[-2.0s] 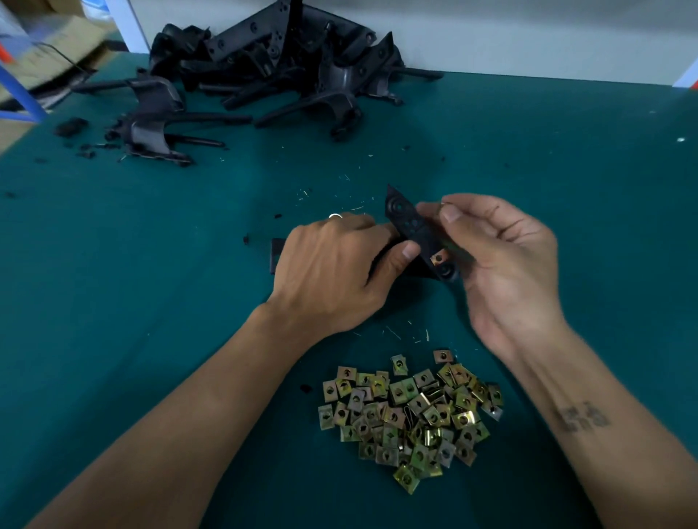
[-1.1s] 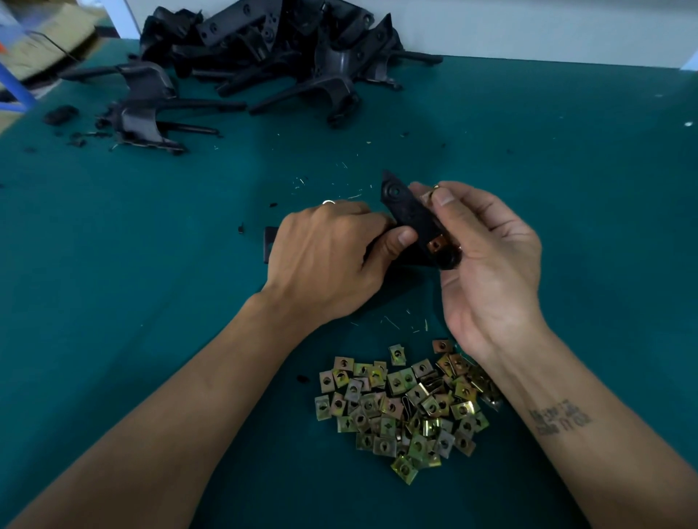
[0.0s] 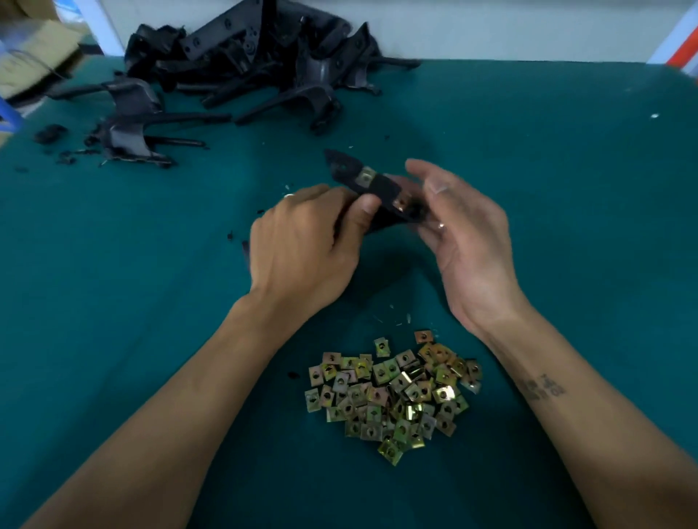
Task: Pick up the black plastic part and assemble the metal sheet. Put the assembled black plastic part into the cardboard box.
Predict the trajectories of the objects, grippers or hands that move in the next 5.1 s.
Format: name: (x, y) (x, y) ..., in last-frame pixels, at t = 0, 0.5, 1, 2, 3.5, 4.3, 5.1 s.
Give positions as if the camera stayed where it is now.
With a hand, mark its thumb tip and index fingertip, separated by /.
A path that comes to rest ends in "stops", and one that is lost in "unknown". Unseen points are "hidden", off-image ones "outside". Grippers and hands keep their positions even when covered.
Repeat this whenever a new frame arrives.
black plastic bracket: (371, 205) outside outside hidden hidden hidden hidden
black plastic bracket: (313, 97) (313, 97) (313, 97) (313, 97) (356, 208) (370, 214) (374, 216)
brass metal clip: (366, 176) outside outside hidden hidden hidden hidden
brass metal clip: (423, 337) (423, 337) (423, 337) (423, 337) (423, 337) (421, 338) (412, 194)
left hand: (369, 189)/(346, 229) outside outside (342, 186)/(369, 194) (337, 179)/(272, 112) (397, 206)/(338, 253) (404, 213)/(360, 233)
right hand: (420, 185)/(403, 172) outside outside (519, 283)/(510, 273) (286, 123)/(269, 138) (417, 342)/(421, 342) (414, 199)/(411, 179)

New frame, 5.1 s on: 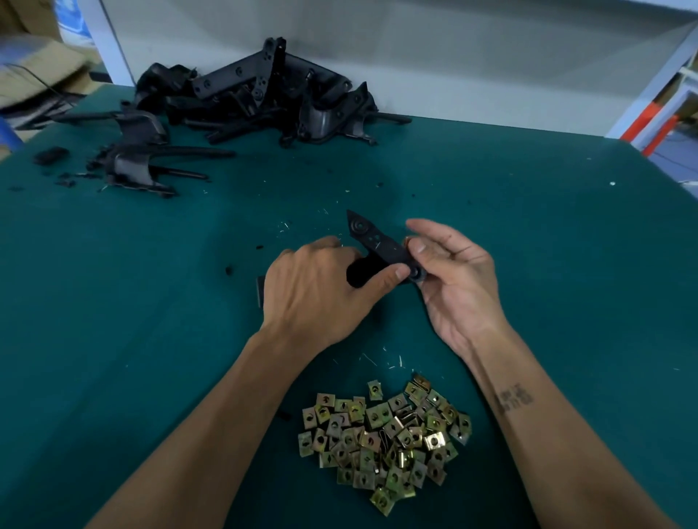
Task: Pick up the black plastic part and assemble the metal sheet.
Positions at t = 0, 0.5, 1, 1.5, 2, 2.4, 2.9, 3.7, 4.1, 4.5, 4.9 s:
black plastic bracket: (373, 260) (371, 257) (369, 260) (366, 261) (356, 253) (349, 248) (352, 247) (359, 243) (375, 264) stops
brass metal clip: (409, 241) (409, 248) (405, 258) (397, 262) (376, 243) (363, 230) (364, 230) (375, 213) (378, 234) (378, 236) (397, 254)
brass metal clip: (375, 390) (375, 390) (375, 390) (375, 390) (375, 390) (375, 390) (376, 357) (400, 262) (402, 265) (403, 267) (429, 244)
left hand: (403, 260)/(358, 273) (390, 253)/(363, 268) (389, 257)/(364, 266) (383, 255)/(367, 262) (346, 238)/(324, 270) (336, 229)/(314, 269) (337, 228)/(314, 269) (378, 266)/(362, 239) (391, 274)/(376, 258) (388, 275)/(370, 270) (408, 280)/(362, 275)
right hand: (411, 247)/(409, 228) (411, 251)/(407, 238) (404, 256)/(418, 252) (395, 264)/(407, 265) (410, 273)/(410, 277) (372, 383)/(352, 371) (382, 357)/(381, 350) (397, 276)/(400, 257) (388, 280)/(391, 264) (400, 282)/(405, 268) (434, 250)/(436, 239)

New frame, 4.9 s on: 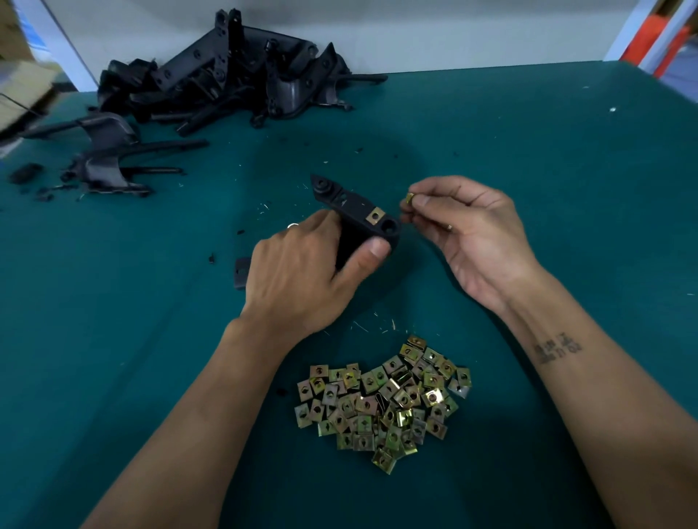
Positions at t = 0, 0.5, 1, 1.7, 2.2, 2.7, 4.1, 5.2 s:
black plastic bracket: (352, 229) (373, 247) (384, 251) (390, 258) (397, 265) (388, 249) (394, 261) (394, 271)
brass metal clip: (375, 216) (401, 255) (413, 263) (417, 272) (425, 281) (417, 257) (420, 269) (419, 282)
brass metal clip: (408, 201) (387, 221) (402, 223) (408, 230) (413, 236) (396, 212) (413, 224) (402, 243)
left hand: (384, 239)/(343, 244) (388, 247)/(346, 263) (401, 251)/(366, 251) (406, 259)/(380, 247) (414, 270)/(389, 254) (395, 244)/(361, 255) (393, 244)/(362, 261) (397, 256)/(365, 264)
right hand: (414, 206)/(413, 194) (388, 224)/(396, 212) (405, 218)/(407, 201) (409, 227)/(414, 222) (410, 231)/(419, 214) (401, 220)/(400, 207) (414, 223)/(428, 206) (403, 246)/(416, 231)

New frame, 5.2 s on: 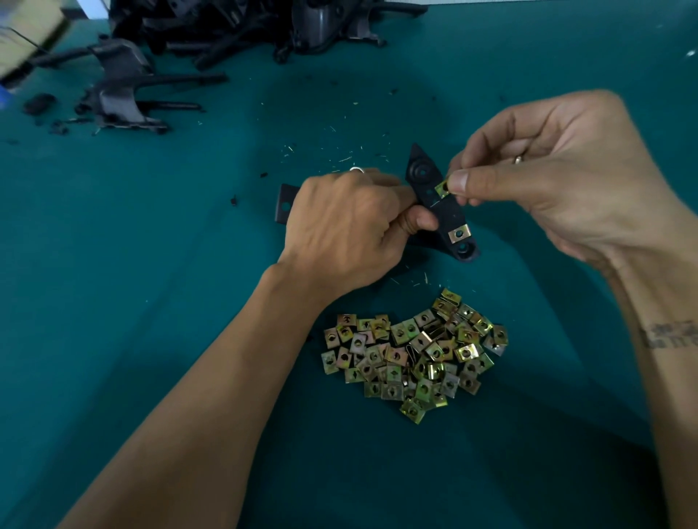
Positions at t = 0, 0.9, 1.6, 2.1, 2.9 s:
black plastic bracket: (432, 220) (426, 223) (659, 105) outside outside
brass metal clip: (459, 233) (457, 247) outside outside hidden
brass metal clip: (444, 189) (430, 206) (591, 44) outside hidden
left hand: (439, 201)/(399, 212) (433, 199)/(386, 225) (615, 206)/(616, 107) outside outside
right hand: (447, 191)/(465, 172) (460, 204)/(458, 195) (602, 233)/(606, 187) outside outside

